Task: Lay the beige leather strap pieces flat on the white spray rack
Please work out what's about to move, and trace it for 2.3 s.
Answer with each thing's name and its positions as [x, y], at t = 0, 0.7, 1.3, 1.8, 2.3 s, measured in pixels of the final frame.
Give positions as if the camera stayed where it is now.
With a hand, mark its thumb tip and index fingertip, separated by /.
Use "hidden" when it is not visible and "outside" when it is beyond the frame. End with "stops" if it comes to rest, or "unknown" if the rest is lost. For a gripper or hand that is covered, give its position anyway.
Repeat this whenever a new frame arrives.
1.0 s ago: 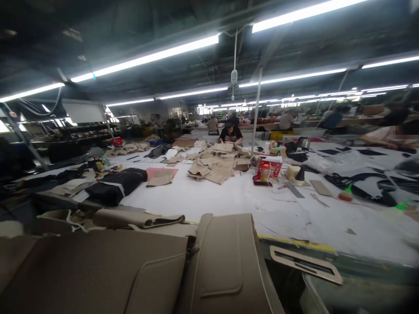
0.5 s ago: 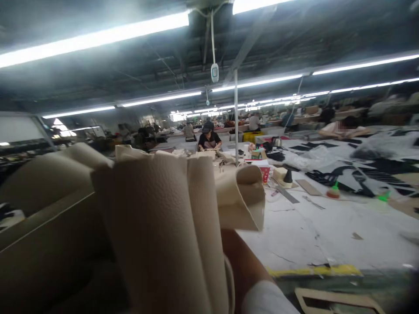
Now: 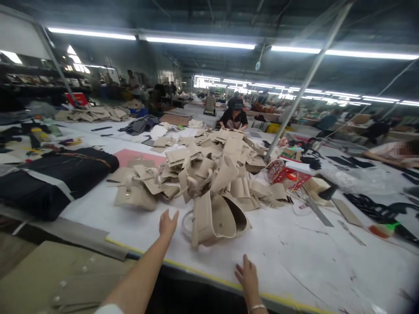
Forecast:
open beige leather bag with handle: [216, 220] [195, 225] [212, 165] [204, 168] [204, 168]
beige leather bag with metal clasp: [136, 190] [136, 190] [136, 190] [128, 160] [118, 120]
left hand: [176, 212]/[168, 210] [162, 232]/[165, 234] [142, 196]/[137, 192] unknown
right hand: [243, 248]/[241, 249] [186, 240]/[187, 236] [215, 170]/[213, 172] unknown

